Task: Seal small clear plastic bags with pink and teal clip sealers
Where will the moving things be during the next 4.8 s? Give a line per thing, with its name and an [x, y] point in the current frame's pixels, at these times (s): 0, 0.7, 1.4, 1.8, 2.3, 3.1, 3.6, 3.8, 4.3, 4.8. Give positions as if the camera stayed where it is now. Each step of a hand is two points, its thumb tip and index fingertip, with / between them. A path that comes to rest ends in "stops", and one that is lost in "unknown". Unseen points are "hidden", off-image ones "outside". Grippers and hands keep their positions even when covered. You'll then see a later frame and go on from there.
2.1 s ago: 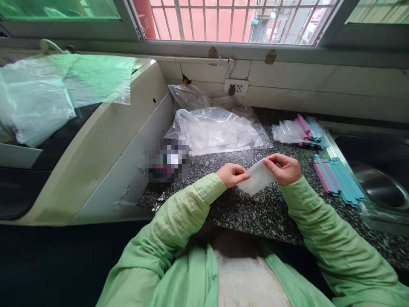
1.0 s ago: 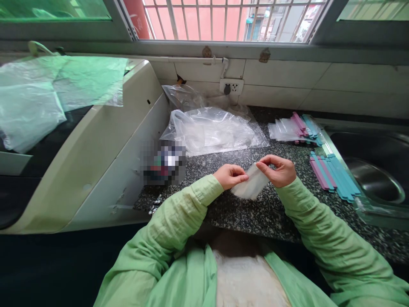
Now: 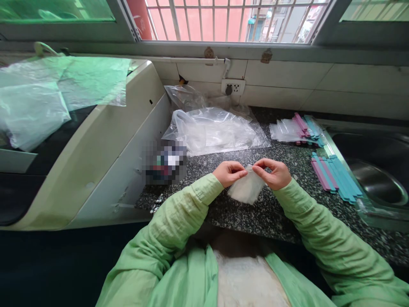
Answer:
small clear plastic bag: [246, 185] [246, 176] [245, 172] [244, 171] [242, 168] [236, 169] [236, 173] [236, 175] stops
pink clip sealer: [320, 175] [320, 175] [318, 171] [311, 172] [298, 168] [241, 161] [243, 163] [245, 164] [243, 167] [242, 167]
left hand: [252, 174]/[245, 177] [247, 167]/[240, 169] [248, 168]/[242, 169] [246, 166]/[241, 168] [242, 163]/[239, 167] [242, 161]/[240, 162] [243, 165]/[241, 165] [241, 155]/[239, 166] [236, 151]/[228, 167] [238, 151]/[228, 168]
right hand: [253, 166]/[254, 170] [259, 161]/[259, 165] [317, 166]/[323, 169] [310, 173]/[313, 173] [300, 172]/[303, 172] [246, 164]/[246, 161] [247, 168]/[247, 165] [247, 168]/[247, 165] [245, 170]/[249, 170] [243, 170]/[249, 172]

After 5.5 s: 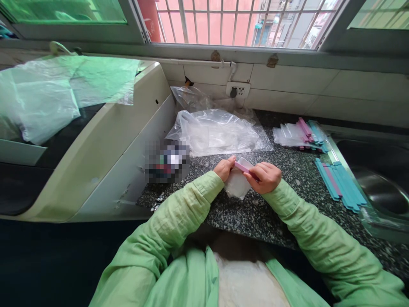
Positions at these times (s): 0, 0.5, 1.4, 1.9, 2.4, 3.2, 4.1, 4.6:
small clear plastic bag: [238, 181] [239, 182] [240, 180] [240, 179] [239, 178] [238, 174] [238, 172] [237, 171]
pink clip sealer: [244, 169] [244, 169] [245, 167] [244, 166] [246, 166] [246, 166] [249, 165] [251, 164]
left hand: [238, 154]/[230, 171] [238, 155]/[231, 170] [236, 155]/[237, 170] [235, 153]/[241, 168] [243, 162]/[241, 169] [241, 157]/[237, 165] [240, 154]/[235, 165] [239, 152]/[230, 163]
right hand: [245, 173]/[251, 176] [246, 173]/[251, 176] [247, 171]/[253, 173] [249, 170]/[253, 171] [249, 170]/[253, 171] [255, 168]/[257, 168] [261, 166]/[262, 165] [264, 165]/[266, 165]

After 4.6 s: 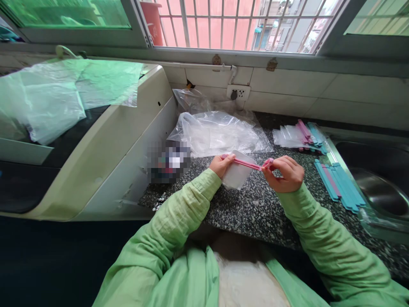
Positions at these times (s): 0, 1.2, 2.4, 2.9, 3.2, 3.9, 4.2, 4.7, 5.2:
small clear plastic bag: [238, 171] [234, 168] [231, 166] [233, 167] [233, 167] [234, 168] [234, 168] [237, 165] [238, 167]
pink clip sealer: [251, 165] [257, 162] [257, 158] [258, 160] [258, 161] [258, 164] [258, 164] [268, 159] [261, 161]
left hand: [239, 153]/[231, 164] [235, 149]/[227, 159] [230, 147]/[225, 155] [232, 148]/[226, 158] [234, 149]/[225, 160] [237, 150]/[229, 160] [237, 150]/[229, 160] [238, 157]/[235, 159] [239, 158]/[237, 159]
right hand: [264, 166]/[266, 165] [271, 164]/[273, 164] [278, 162]/[277, 158] [276, 162]/[275, 159] [268, 163]/[268, 161] [256, 166]/[257, 163] [256, 166]/[257, 164] [265, 161]/[266, 159] [259, 163]/[260, 161]

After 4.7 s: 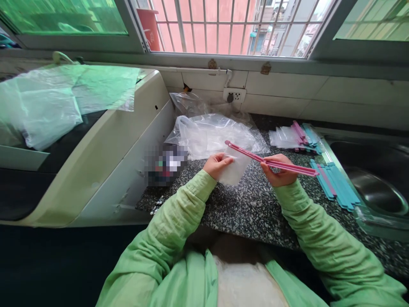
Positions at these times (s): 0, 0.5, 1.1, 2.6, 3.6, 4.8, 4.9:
pink clip sealer: [265, 160] [257, 162] [255, 165] [252, 165] [247, 164] [237, 161] [237, 161]
right hand: [261, 162]/[262, 160] [255, 164]/[256, 162] [254, 168]/[254, 166] [256, 169]/[257, 167] [253, 169]/[253, 165] [248, 169]/[249, 166] [248, 169]/[248, 167]

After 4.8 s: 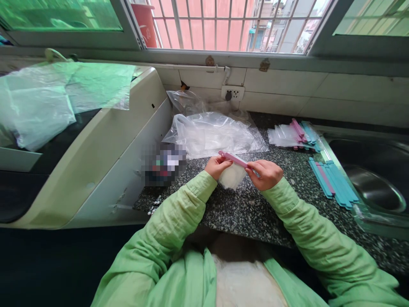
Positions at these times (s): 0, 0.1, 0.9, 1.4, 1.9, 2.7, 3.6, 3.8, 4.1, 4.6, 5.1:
small clear plastic bag: [232, 173] [232, 173] [231, 173] [231, 177] [231, 177] [234, 178] [240, 173] [241, 173] [243, 171] [249, 167] [243, 173]
pink clip sealer: [235, 159] [235, 159] [236, 161] [237, 167] [238, 167] [241, 166] [245, 159] [245, 159] [248, 156] [253, 153] [244, 161]
left hand: [236, 162]/[234, 162] [236, 162]/[233, 162] [232, 155]/[229, 159] [237, 161]/[232, 167] [237, 162]/[232, 168] [238, 162]/[234, 168] [241, 165]/[232, 172] [241, 165]/[231, 172] [242, 167]/[232, 173] [243, 168]/[235, 175] [242, 170]/[236, 172]
right hand: [247, 168]/[247, 165] [246, 168]/[247, 165] [245, 169]/[246, 166] [243, 172]/[243, 172] [243, 172]/[243, 174] [245, 171]/[245, 172] [252, 165]/[253, 167] [252, 165]/[253, 167] [255, 162]/[255, 164] [259, 158]/[259, 160] [253, 165]/[253, 168]

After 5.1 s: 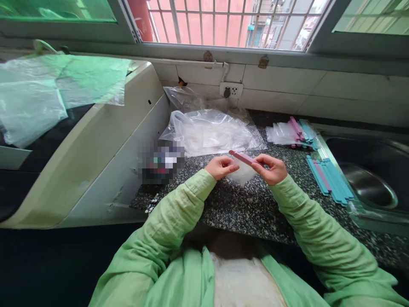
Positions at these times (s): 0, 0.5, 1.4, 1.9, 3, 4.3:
small clear plastic bag: [242, 171] [238, 170] [237, 164] [236, 159] [237, 164] [289, 127]
pink clip sealer: [242, 159] [242, 159] [239, 153] [236, 148] [239, 156] [302, 113]
left hand: [240, 167]/[234, 169] [236, 158]/[230, 160] [232, 152]/[226, 155] [224, 148]/[222, 152] [234, 156]/[229, 157] [290, 127]/[282, 131]
right hand: [251, 163]/[251, 165] [246, 167]/[248, 165] [243, 167]/[246, 170] [243, 168]/[246, 172] [254, 162]/[254, 156] [311, 128]/[312, 128]

